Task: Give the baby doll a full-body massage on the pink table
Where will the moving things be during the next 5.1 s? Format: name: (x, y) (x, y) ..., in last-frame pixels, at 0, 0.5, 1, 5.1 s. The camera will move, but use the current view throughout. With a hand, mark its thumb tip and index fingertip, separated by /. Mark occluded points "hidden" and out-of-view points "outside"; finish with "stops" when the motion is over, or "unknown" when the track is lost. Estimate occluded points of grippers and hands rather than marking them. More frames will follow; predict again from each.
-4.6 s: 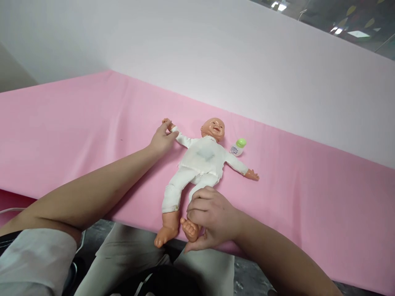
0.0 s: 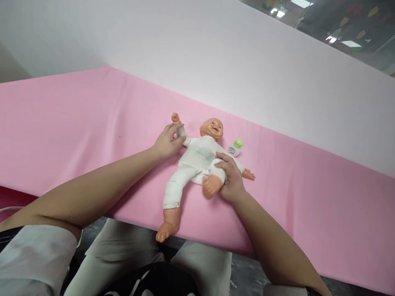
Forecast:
left hand: (185, 137)/(184, 125) (177, 133)/(174, 125) (194, 153)/(199, 139) unknown
right hand: (213, 177)/(215, 166) (191, 215)/(185, 206) (219, 173)/(224, 158) (212, 166)/(212, 157)

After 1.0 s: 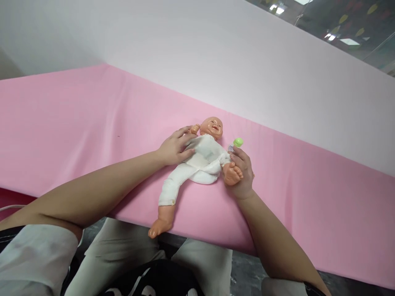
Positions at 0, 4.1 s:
right hand: (219, 171)/(223, 156) (212, 165)/(212, 155)

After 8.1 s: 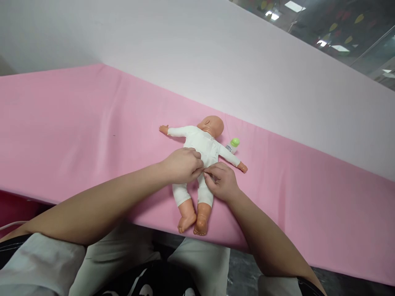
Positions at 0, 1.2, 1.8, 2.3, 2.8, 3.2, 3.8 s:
left hand: (201, 170)/(195, 173) (203, 161)/(196, 165) (205, 153)/(198, 158) (202, 154)/(204, 154) (203, 154)/(207, 146) (203, 155)/(204, 148) (201, 154)/(205, 143)
right hand: (206, 173)/(201, 174) (203, 174)/(203, 161) (210, 158)/(205, 156) (208, 155)/(205, 152) (207, 155)/(206, 145) stops

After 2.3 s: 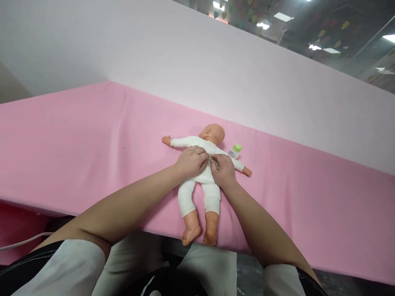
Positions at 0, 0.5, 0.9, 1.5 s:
left hand: (206, 160)/(207, 160) (206, 160)/(210, 152) (206, 161)/(207, 154) (205, 160)/(208, 149)
right hand: (212, 161)/(209, 158) (210, 161)/(209, 151) stops

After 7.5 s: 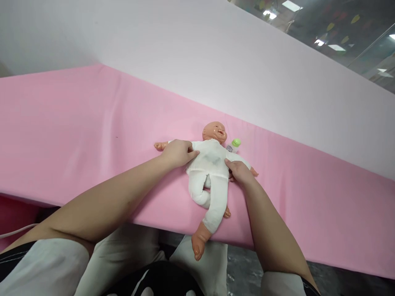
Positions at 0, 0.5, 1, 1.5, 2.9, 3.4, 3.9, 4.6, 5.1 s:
baby doll with white cloth body: (210, 164) (209, 164) (210, 156) (209, 156) (200, 177) stops
left hand: (198, 152)/(191, 155) (193, 171)/(205, 166) (197, 172)/(206, 154) (197, 166)/(201, 161) (208, 128)/(204, 125) (207, 131)/(203, 127) (209, 132)/(203, 127) (202, 131)/(204, 127) (210, 133)/(207, 125)
right hand: (223, 158)/(226, 170) (221, 172)/(218, 159) (218, 176)/(217, 163) (219, 175)/(216, 167) (214, 134)/(217, 129) (216, 133)/(218, 131) (213, 135)/(218, 130) (217, 135)/(219, 131) (213, 134)/(218, 131)

